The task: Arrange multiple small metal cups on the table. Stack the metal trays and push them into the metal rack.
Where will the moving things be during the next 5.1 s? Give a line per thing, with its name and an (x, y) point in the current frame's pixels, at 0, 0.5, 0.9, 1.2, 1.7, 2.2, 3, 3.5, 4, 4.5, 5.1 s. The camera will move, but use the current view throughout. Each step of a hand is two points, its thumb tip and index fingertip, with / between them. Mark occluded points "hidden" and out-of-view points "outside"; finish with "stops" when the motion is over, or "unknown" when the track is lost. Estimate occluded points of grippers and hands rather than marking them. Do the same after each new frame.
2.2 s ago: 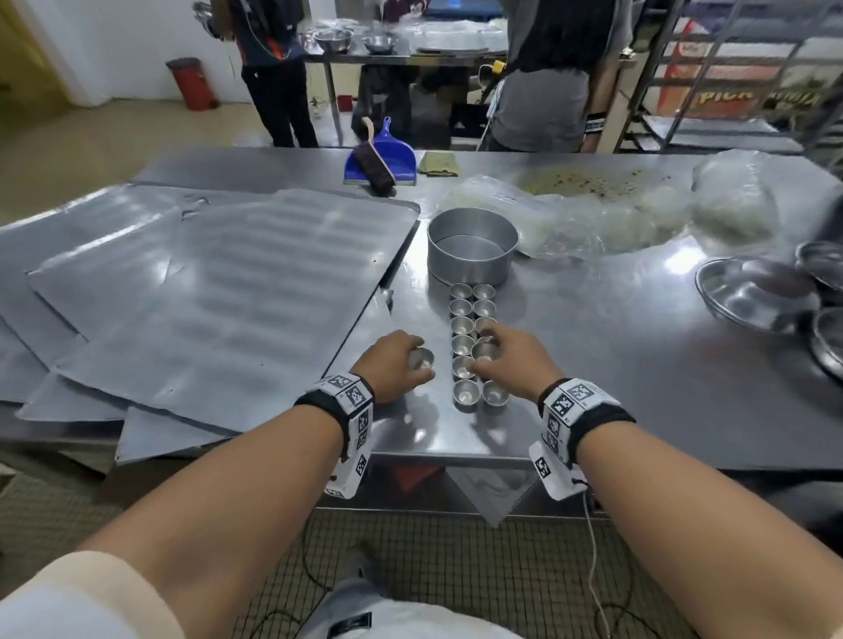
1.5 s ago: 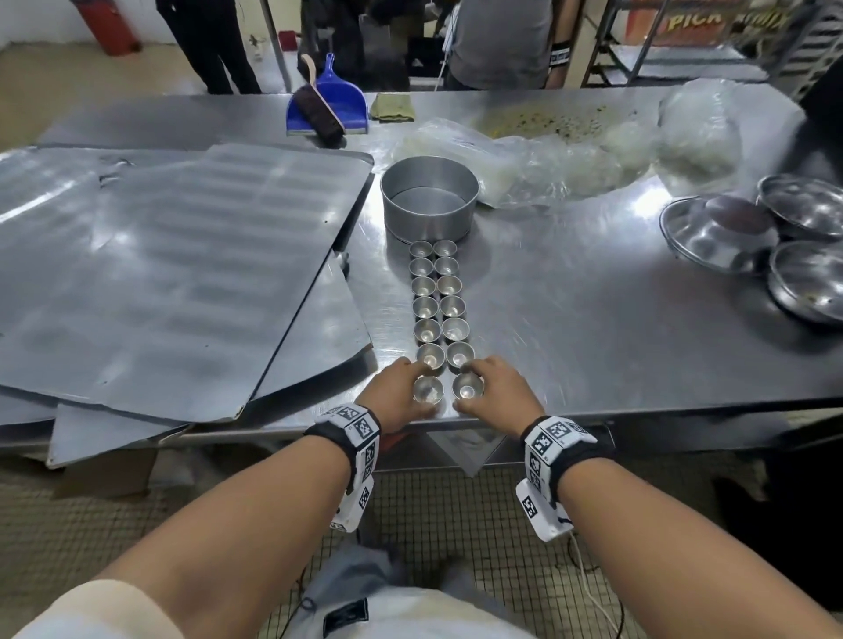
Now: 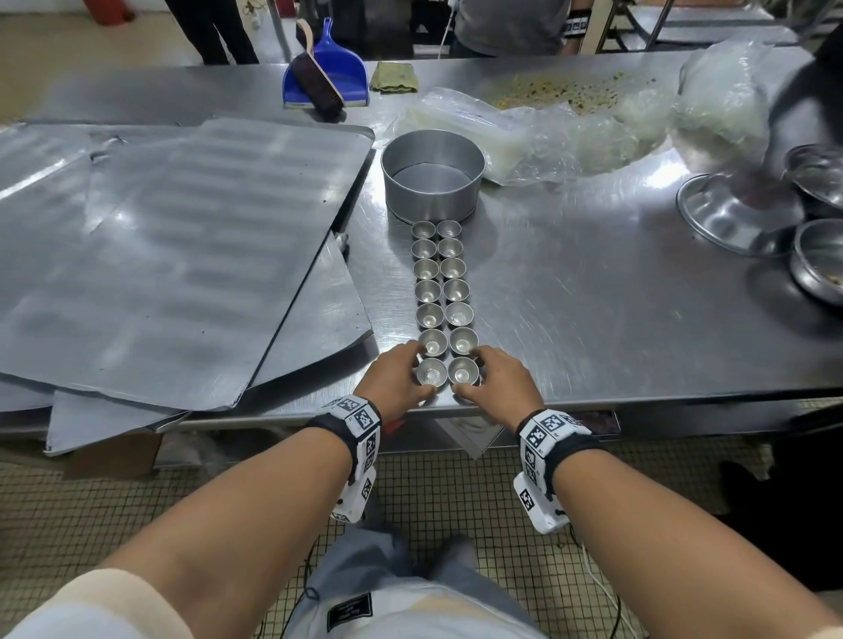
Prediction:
left hand: (437, 387)/(428, 354) (438, 386)/(430, 353) (438, 384)/(431, 350) (438, 384)/(432, 351) (438, 382)/(429, 351) (433, 353)/(421, 331) (207, 277)/(189, 260) (110, 263)/(92, 239) (118, 254)/(99, 227) (114, 251)/(88, 223) (95, 254)/(75, 253)
right hand: (455, 386)/(468, 359) (461, 383)/(469, 363) (460, 383)/(467, 363) (460, 383)/(466, 363) (459, 385)/(468, 357) (463, 335)/(474, 329) (268, 262)/(298, 246) (257, 267)/(299, 248) (277, 273)/(317, 247) (259, 258)/(315, 254) (269, 263)/(305, 257)

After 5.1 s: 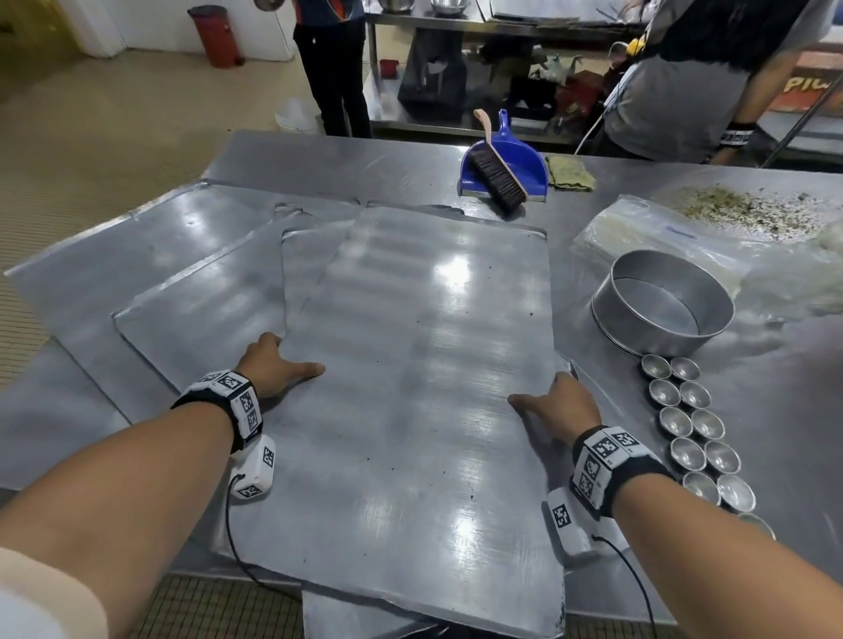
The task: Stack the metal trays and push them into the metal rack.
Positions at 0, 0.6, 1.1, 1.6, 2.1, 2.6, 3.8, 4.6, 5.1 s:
flat metal tray: (421, 389) (398, 378) (417, 358) (419, 354) (420, 355) (420, 363) (464, 388) (474, 421) (472, 420)
flat metal tray: (356, 617) (356, 617) (356, 617) (356, 617) (356, 617) (356, 617) (356, 617) (505, 579) (507, 574)
left hand: (327, 365)/(283, 347) (299, 380)/(239, 366) (322, 383)/(267, 386) (327, 383)/(286, 382) (305, 405)/(287, 424) (310, 421)/(294, 434) (484, 581)/(420, 533) (464, 621)/(435, 620) (429, 575)/(387, 550)
right hand: (509, 397)/(538, 389) (502, 366)/(532, 357) (509, 331)/(531, 324) (512, 335)/(528, 330) (536, 356)/(546, 340) (557, 385)/(573, 389) (541, 547)/(543, 507) (549, 585)/(558, 575) (570, 501)/(573, 484)

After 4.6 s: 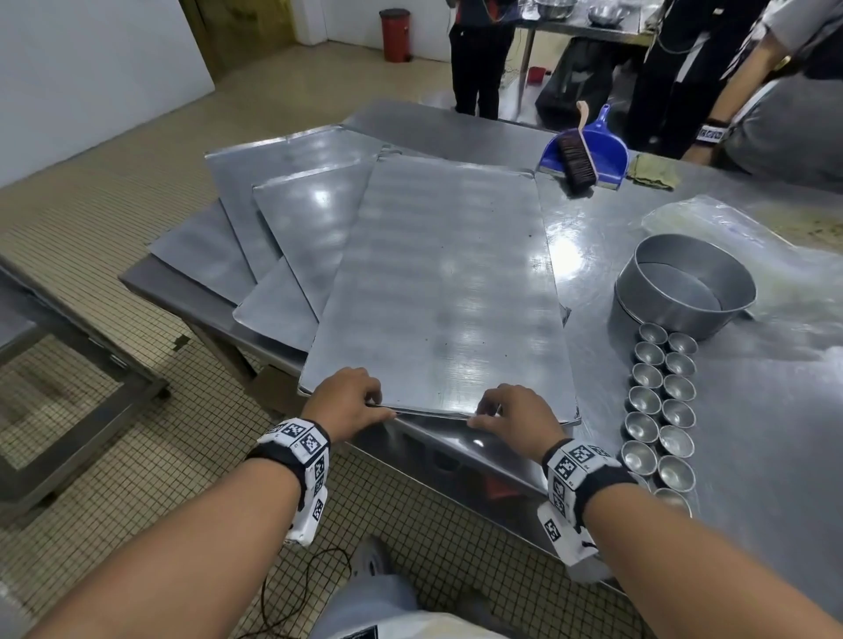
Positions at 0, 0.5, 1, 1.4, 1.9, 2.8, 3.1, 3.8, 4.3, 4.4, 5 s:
flat metal tray: (448, 279) (448, 281) (446, 274) (445, 272) (436, 298) (410, 332) (411, 340) (416, 337) (419, 341) stops
flat metal tray: (441, 415) (444, 414) (440, 417) (437, 417) (428, 449) (380, 507) (369, 517) (368, 518) (375, 528) (378, 527) (391, 531)
left hand: (397, 411)/(379, 405) (383, 368)/(364, 352) (351, 341)/(319, 323) (351, 328)/(323, 325) (331, 348)/(304, 346) (296, 384)/(272, 371) (294, 389)/(270, 375) (303, 369)/(283, 361) (305, 378)/(287, 370) (307, 372)/(291, 369) (306, 377)/(291, 376)
right hand: (467, 420)/(479, 420) (507, 371)/(519, 370) (542, 361)/(571, 350) (540, 350)/(561, 350) (535, 367)/(559, 374) (511, 430)/(543, 435) (509, 450)/(540, 451) (520, 434)/(540, 440) (529, 439)/(541, 449) (528, 438)/(539, 447) (537, 426)/(553, 439)

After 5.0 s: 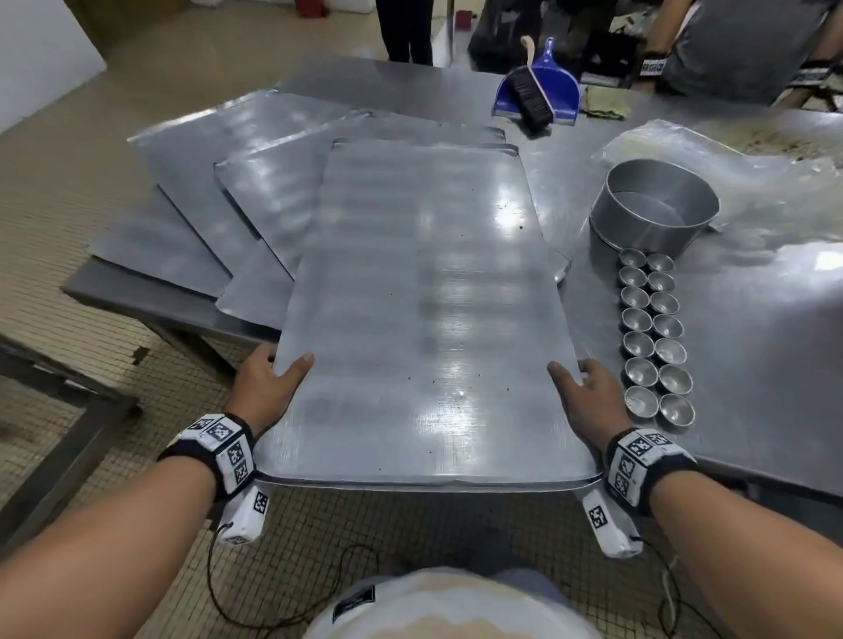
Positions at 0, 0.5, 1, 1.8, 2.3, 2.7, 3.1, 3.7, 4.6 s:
flat metal tray: (425, 300) (408, 263) (335, 176) outside outside outside outside outside outside
flat metal tray: (427, 486) (432, 465) (404, 409) (196, 412) outside outside outside outside outside
left hand: (311, 355)/(293, 358) (290, 345)/(265, 348) (204, 310)/(168, 319) outside unknown
right hand: (550, 360)/(563, 370) (544, 322)/(557, 326) (502, 232)/(519, 224) (226, 131)/(254, 117) outside outside outside outside outside

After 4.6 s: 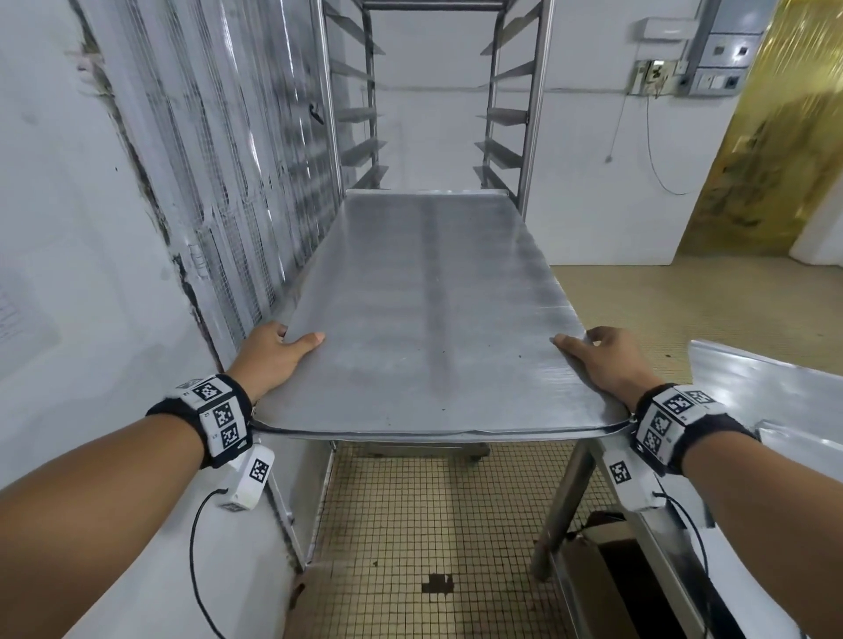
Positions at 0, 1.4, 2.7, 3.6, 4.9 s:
flat metal tray: (433, 306) (437, 217) (440, 185) (426, 171) (424, 172)
flat metal tray: (437, 436) (439, 305) (438, 237) (428, 213) (418, 201)
left hand: (323, 333)/(302, 346) (375, 250)/(351, 246) (413, 235)/(404, 237) (410, 210)/(405, 213) (465, 240)/(460, 230)
right hand: (555, 333)/(582, 357) (509, 244)/(522, 260) (458, 235)/(459, 237) (450, 211)/(449, 211) (495, 251)/(492, 249)

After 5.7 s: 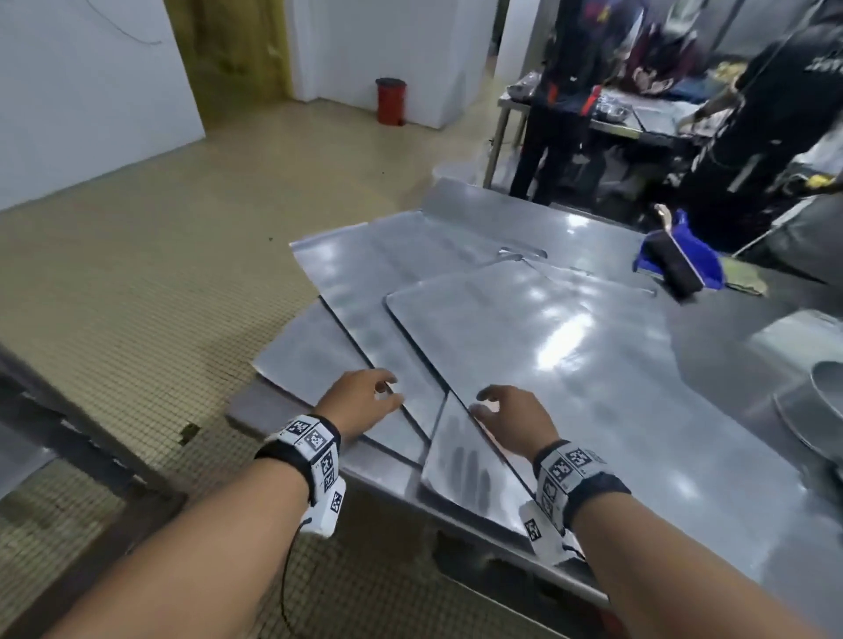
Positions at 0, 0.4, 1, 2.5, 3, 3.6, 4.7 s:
flat metal tray: (593, 389) (593, 389) (560, 375) (641, 415) (652, 406) (628, 367) (593, 349)
left hand: (401, 395)/(392, 380) (463, 403)/(439, 372) (472, 390)/(449, 362) (507, 416)/(482, 414) (500, 398)/(475, 386) (511, 318)/(486, 306) (486, 342)/(478, 346)
right hand: (468, 402)/(473, 397) (513, 451)/(526, 427) (572, 432)/(581, 416) (627, 373)/(635, 347) (638, 378)/(639, 362) (681, 376)/(689, 366) (680, 422)/(686, 428)

